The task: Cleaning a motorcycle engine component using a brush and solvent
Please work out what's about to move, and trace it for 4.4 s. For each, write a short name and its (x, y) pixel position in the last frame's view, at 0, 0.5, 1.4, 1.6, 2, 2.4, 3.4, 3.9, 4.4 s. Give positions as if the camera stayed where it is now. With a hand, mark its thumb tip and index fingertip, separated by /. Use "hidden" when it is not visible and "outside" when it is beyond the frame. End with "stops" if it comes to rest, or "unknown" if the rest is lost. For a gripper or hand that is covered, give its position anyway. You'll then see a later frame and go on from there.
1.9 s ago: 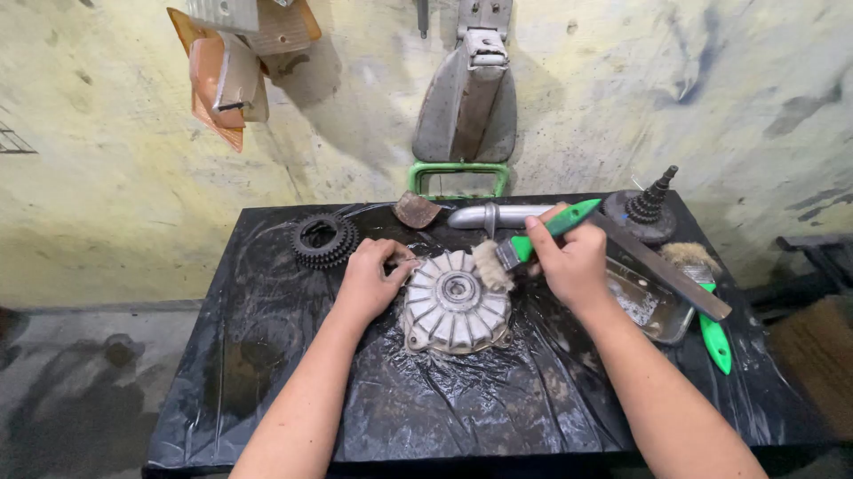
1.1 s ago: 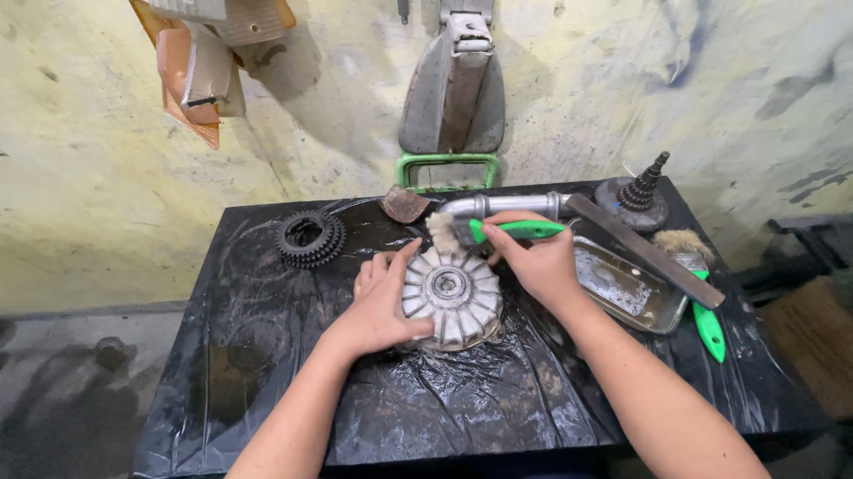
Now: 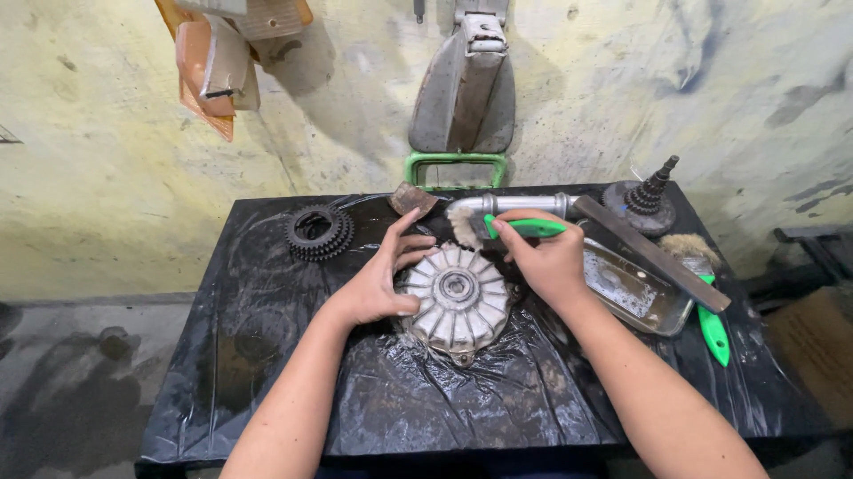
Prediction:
green-handled paintbrush: (504, 228) (505, 236) (521, 225) (504, 234) (507, 234) (497, 231) (522, 223) (521, 231) (524, 236)
left hand: (416, 306)/(418, 210) (416, 307)/(423, 215) (415, 308)/(427, 221) (415, 307)/(428, 221) (414, 307)/(428, 221) (415, 307)/(427, 219) (414, 307)/(426, 220) (413, 307)/(427, 221) (414, 306)/(431, 227)
right hand: (497, 223)/(498, 220) (502, 229)/(501, 229) (515, 213)/(515, 217) (504, 228)/(503, 230) (504, 226)/(505, 228) (491, 230)/(492, 226) (516, 217)/(514, 218) (518, 220)/(517, 227) (520, 215)/(525, 227)

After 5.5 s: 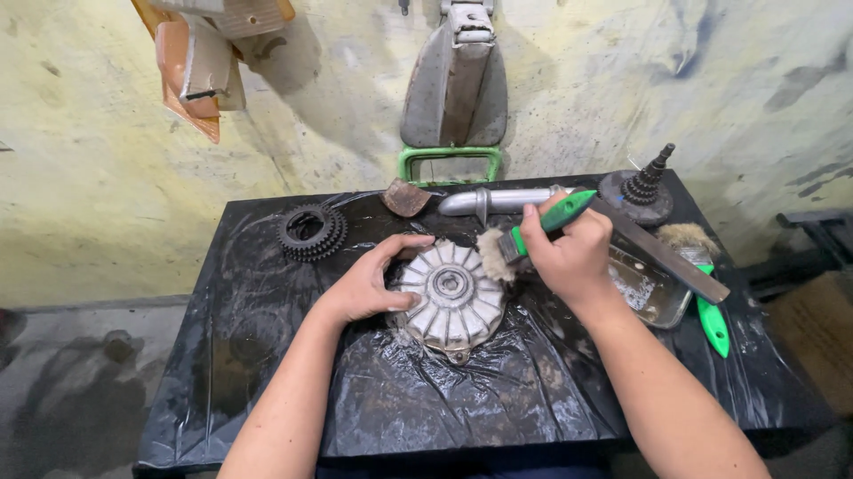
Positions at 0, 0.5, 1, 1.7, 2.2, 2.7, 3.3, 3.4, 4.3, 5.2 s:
green-handled paintbrush: (533, 232) (523, 246) (510, 261) (516, 270) (519, 277) (500, 285) (516, 271) (512, 269) (531, 245) (501, 280)
left hand: (416, 303)/(431, 241) (425, 305)/(430, 243) (426, 309)/(427, 237) (427, 284)/(419, 257) (431, 328)/(431, 239) (426, 369)/(448, 253) (436, 360)/(442, 246) stops
right hand: (528, 206)/(539, 229) (505, 225)/(527, 252) (488, 236)/(516, 263) (495, 246)/(528, 273) (497, 248)/(535, 280) (474, 264)/(506, 288) (496, 248)/(525, 276) (491, 237)/(518, 271) (520, 213)/(515, 244) (474, 266)/(510, 285)

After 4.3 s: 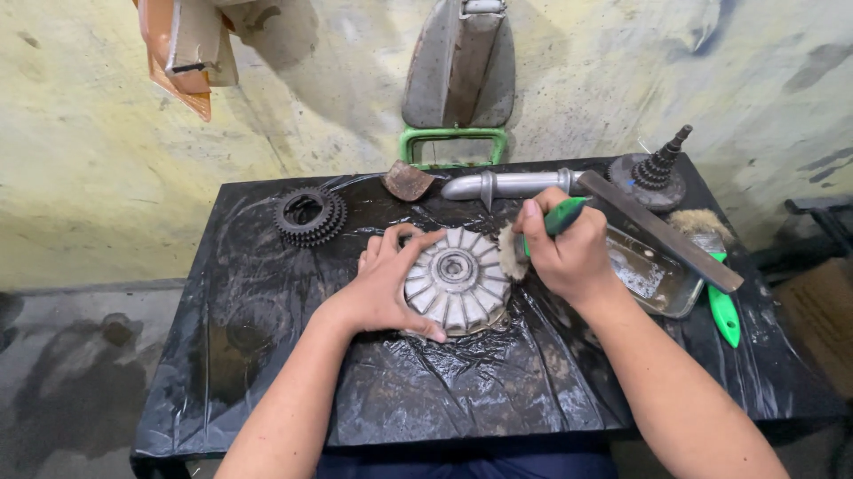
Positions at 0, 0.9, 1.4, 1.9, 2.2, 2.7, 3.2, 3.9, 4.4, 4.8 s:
green-handled paintbrush: (540, 233) (508, 269) (517, 274) (512, 279) (510, 264) (513, 266) (507, 273) (492, 301) (489, 289) (490, 283)
left hand: (441, 349)/(444, 233) (442, 346)/(441, 230) (456, 298)/(431, 224) (437, 353)/(439, 233) (417, 365)/(436, 237) (428, 363)/(436, 235) (436, 349)/(433, 235) (443, 346)/(424, 238) (447, 344)/(419, 240) (460, 346)/(424, 231)
right hand: (529, 198)/(523, 231) (480, 254)/(517, 274) (488, 257)/(524, 278) (485, 267)/(523, 281) (479, 243)/(510, 271) (480, 239)/(506, 267) (473, 254)/(504, 279) (456, 301)/(499, 310) (454, 279)/(494, 298) (461, 261)/(493, 289)

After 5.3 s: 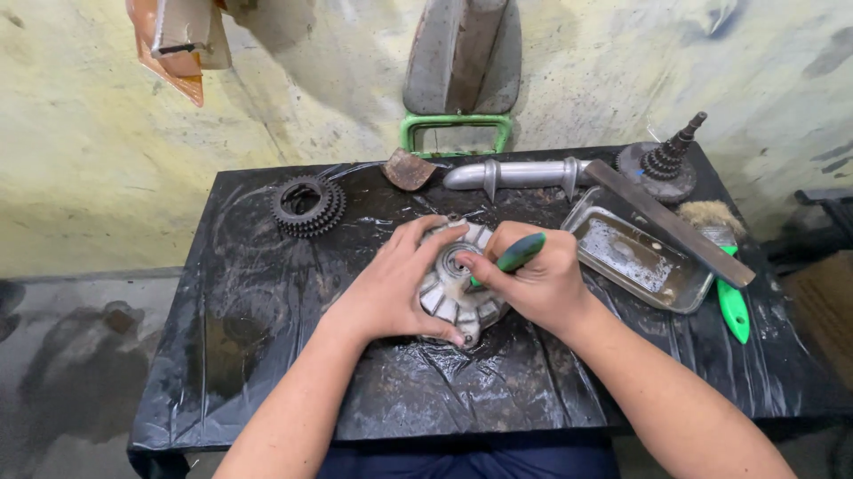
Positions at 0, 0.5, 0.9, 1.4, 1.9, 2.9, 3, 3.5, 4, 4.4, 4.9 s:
green-handled paintbrush: (493, 269) (486, 290) (489, 286) (484, 295) (482, 297) (474, 305) (486, 285) (483, 278) (482, 279) (492, 281) (480, 288)
left hand: (463, 350)/(466, 228) (464, 339)/(456, 218) (439, 360)/(448, 241) (430, 341)/(446, 232) (435, 339)/(443, 234) (431, 352)/(447, 242) (445, 357)/(448, 241) (457, 358)/(446, 239) (423, 350)/(441, 244) (424, 341)/(436, 242) (447, 337)/(432, 250)
right hand: (461, 250)/(502, 280) (447, 284)/(490, 292) (453, 279)/(496, 291) (448, 289)/(491, 300) (449, 286)/(492, 302) (436, 302)/(474, 316) (452, 269)/(478, 294) (450, 253)/(466, 279) (449, 255)/(467, 283) (459, 247)/(480, 284) (442, 263)/(472, 295)

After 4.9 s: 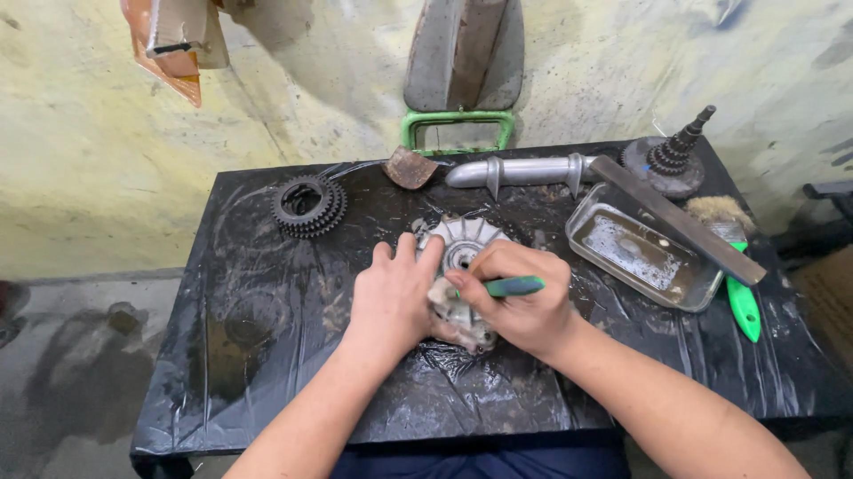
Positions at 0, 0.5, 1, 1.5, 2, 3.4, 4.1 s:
green-handled paintbrush: (485, 289) (490, 273) (487, 279) (476, 285) (480, 280) (467, 252) (461, 244)
left hand: (452, 337)/(435, 249) (433, 339)/(440, 240) (442, 343)/(454, 229) (427, 336)/(451, 232) (426, 334)/(444, 233) (424, 328)/(422, 193) (424, 326)/(401, 181)
right hand: (446, 263)/(476, 295) (456, 245)/(477, 278) (454, 262)/(475, 274) (441, 280)/(461, 287) (442, 271)/(460, 275) (448, 240)/(463, 243) (436, 239)/(456, 238)

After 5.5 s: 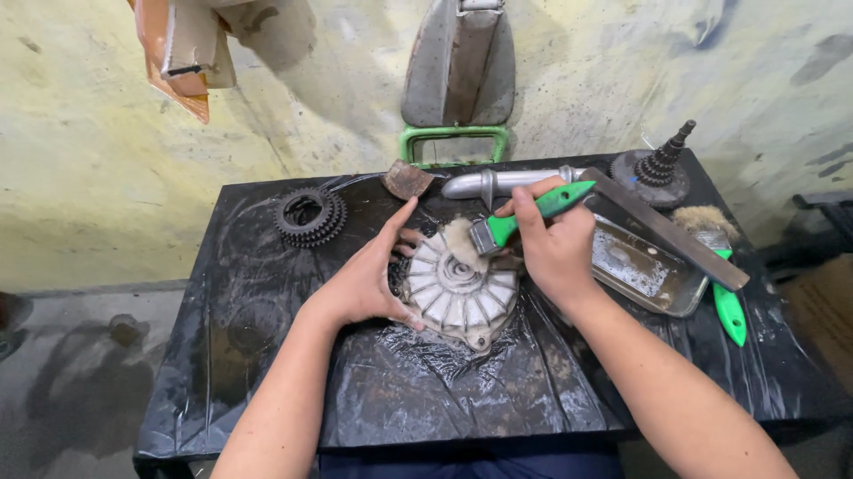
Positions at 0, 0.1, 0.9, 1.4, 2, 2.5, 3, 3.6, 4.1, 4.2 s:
green-handled paintbrush: (516, 221) (512, 225) (513, 227) (487, 250) (514, 223) (513, 206) (482, 215) (491, 221) (532, 214) (543, 208)
right hand: (519, 189)/(512, 211) (511, 192)/(510, 212) (515, 198)/(507, 218) (481, 219)/(476, 235) (509, 192)/(503, 211) (504, 189)/(506, 197) (473, 213)/(476, 211) (482, 207)/(485, 216) (529, 180)/(532, 205) (540, 174)/(543, 201)

